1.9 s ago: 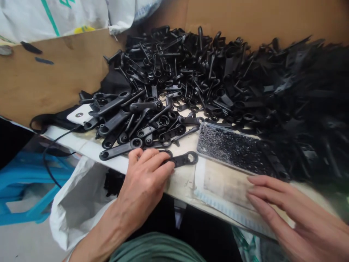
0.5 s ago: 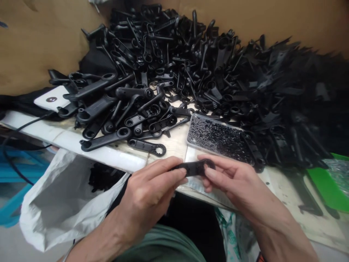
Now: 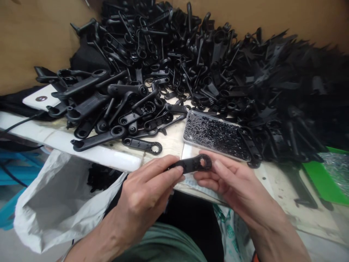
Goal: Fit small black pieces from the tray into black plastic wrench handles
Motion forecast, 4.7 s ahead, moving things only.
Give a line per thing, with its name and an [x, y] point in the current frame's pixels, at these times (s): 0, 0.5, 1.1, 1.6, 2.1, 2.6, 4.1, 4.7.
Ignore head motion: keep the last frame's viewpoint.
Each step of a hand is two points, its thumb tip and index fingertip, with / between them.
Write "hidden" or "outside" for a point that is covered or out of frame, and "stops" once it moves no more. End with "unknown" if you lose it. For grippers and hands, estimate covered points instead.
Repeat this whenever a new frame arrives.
black plastic wrench handle: [188, 165] [185, 167] [188, 168] [188, 169] [192, 171] [189, 163] [197, 167] [197, 167]
left hand: [176, 176]/[185, 171] [174, 177]/[184, 173] [176, 178]/[187, 176] [177, 178]/[187, 177] [181, 179]/[190, 175] [175, 169]/[184, 168] [206, 129]/[211, 128] [207, 139]/[214, 135]
right hand: [212, 159]/[198, 151] [206, 163]/[197, 152] [204, 166]/[197, 154] [203, 167]/[195, 158] [206, 171]/[195, 163] [238, 154]/[232, 151] [229, 137]/[222, 135] [236, 144]/[234, 139]

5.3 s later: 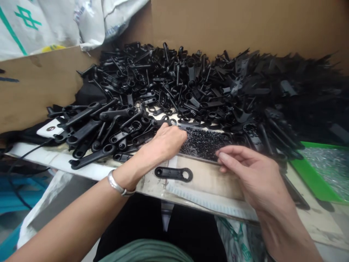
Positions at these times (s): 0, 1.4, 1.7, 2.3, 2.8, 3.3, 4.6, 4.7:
black plastic wrench handle: [173, 174] [173, 174] [173, 174] [173, 174] [176, 177] [179, 181] [175, 180] [175, 181]
tiny black piece: hidden [195, 158] [191, 159] [191, 164] [193, 169] [188, 179] hidden hidden
left hand: [175, 142]/[175, 150] [192, 158]/[189, 151] [190, 164]/[188, 154] [191, 168]/[191, 163] [187, 167]/[195, 170] [180, 180]/[188, 181] [168, 186]/[173, 181] [170, 186]/[177, 184]
right hand: [218, 153]/[220, 151] [196, 161]/[200, 155] [191, 164]/[195, 158] [192, 167]/[193, 163] [194, 169]/[191, 165] [193, 177]/[190, 180] [187, 186]/[189, 198] [186, 184]/[187, 193]

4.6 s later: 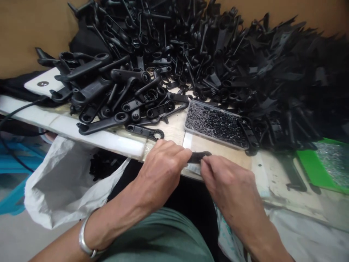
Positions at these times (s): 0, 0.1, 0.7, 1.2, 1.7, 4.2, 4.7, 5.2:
black plastic wrench handle: [145, 132] [145, 132] [145, 132] [145, 132] [145, 132] [146, 132] [154, 129] [174, 144]
left hand: [184, 161]/[190, 157] [186, 162]/[194, 160] [188, 165]/[195, 169] [189, 163]/[196, 167] [187, 162]/[199, 164] [142, 131]/[146, 131] [150, 132]/[151, 138] [164, 146]/[176, 145]
right hand: [207, 163]/[206, 173] [206, 161]/[203, 169] [205, 159]/[210, 172] [205, 160]/[207, 171] [217, 164]/[212, 171] [294, 108]/[279, 109] [240, 131]/[232, 129] [227, 132]/[223, 130]

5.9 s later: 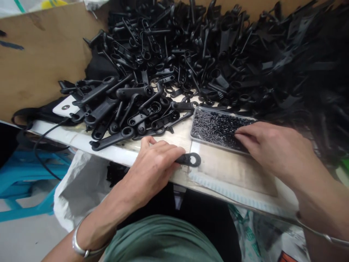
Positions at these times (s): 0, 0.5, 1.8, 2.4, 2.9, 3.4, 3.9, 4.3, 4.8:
tiny black piece: hidden hidden hidden hidden hidden [235, 149] [229, 161] [228, 161] [226, 165]
left hand: [175, 161]/[184, 158] [179, 163]/[187, 162] [203, 127]/[199, 137] [195, 124]/[193, 133] [205, 121]/[206, 128] [248, 153]/[225, 144] [235, 160]/[222, 153] [231, 163]/[220, 157] [228, 165]/[222, 163]
right hand: [239, 135]/[237, 135] [223, 154]/[214, 156] [242, 137]/[233, 142] [235, 138]/[238, 145] [241, 134]/[237, 137] [241, 154]/[237, 150] [232, 165]/[235, 157] [229, 165]/[236, 159] [228, 165]/[226, 165]

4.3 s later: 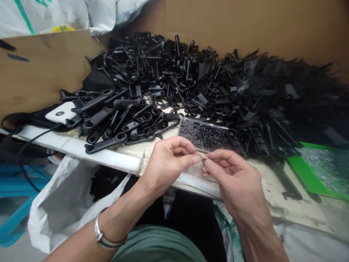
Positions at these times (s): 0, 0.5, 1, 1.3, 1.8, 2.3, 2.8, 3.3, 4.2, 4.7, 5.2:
black plastic wrench handle: hidden hidden hidden [171, 162] [179, 170] stops
tiny black piece: [204, 158] [203, 161] [200, 162] [198, 163] [197, 169] hidden hidden hidden hidden hidden hidden
left hand: [205, 158]/[197, 154] [204, 160]/[199, 159] [192, 163]/[194, 158] [162, 169]/[170, 163] [172, 178]/[178, 173] [173, 178]/[179, 173] [172, 177]/[181, 171] [171, 176]/[182, 178] [170, 184]/[183, 186] [170, 184]/[182, 186] [173, 186]/[188, 179]
right hand: [204, 161]/[210, 156] [205, 162]/[203, 161] [202, 161]/[200, 160] [201, 164]/[200, 165] [202, 171]/[200, 171] [196, 174]/[195, 178] [191, 175]/[192, 184] [189, 172]/[192, 182] [190, 169]/[196, 182] [194, 170]/[200, 182] [192, 170]/[201, 184]

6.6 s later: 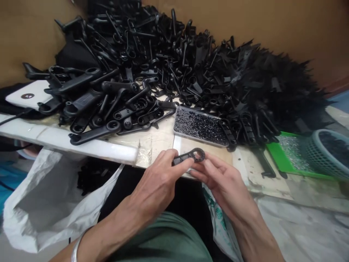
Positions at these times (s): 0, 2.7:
left hand: [171, 168]/[195, 161] [135, 124]/[135, 119]

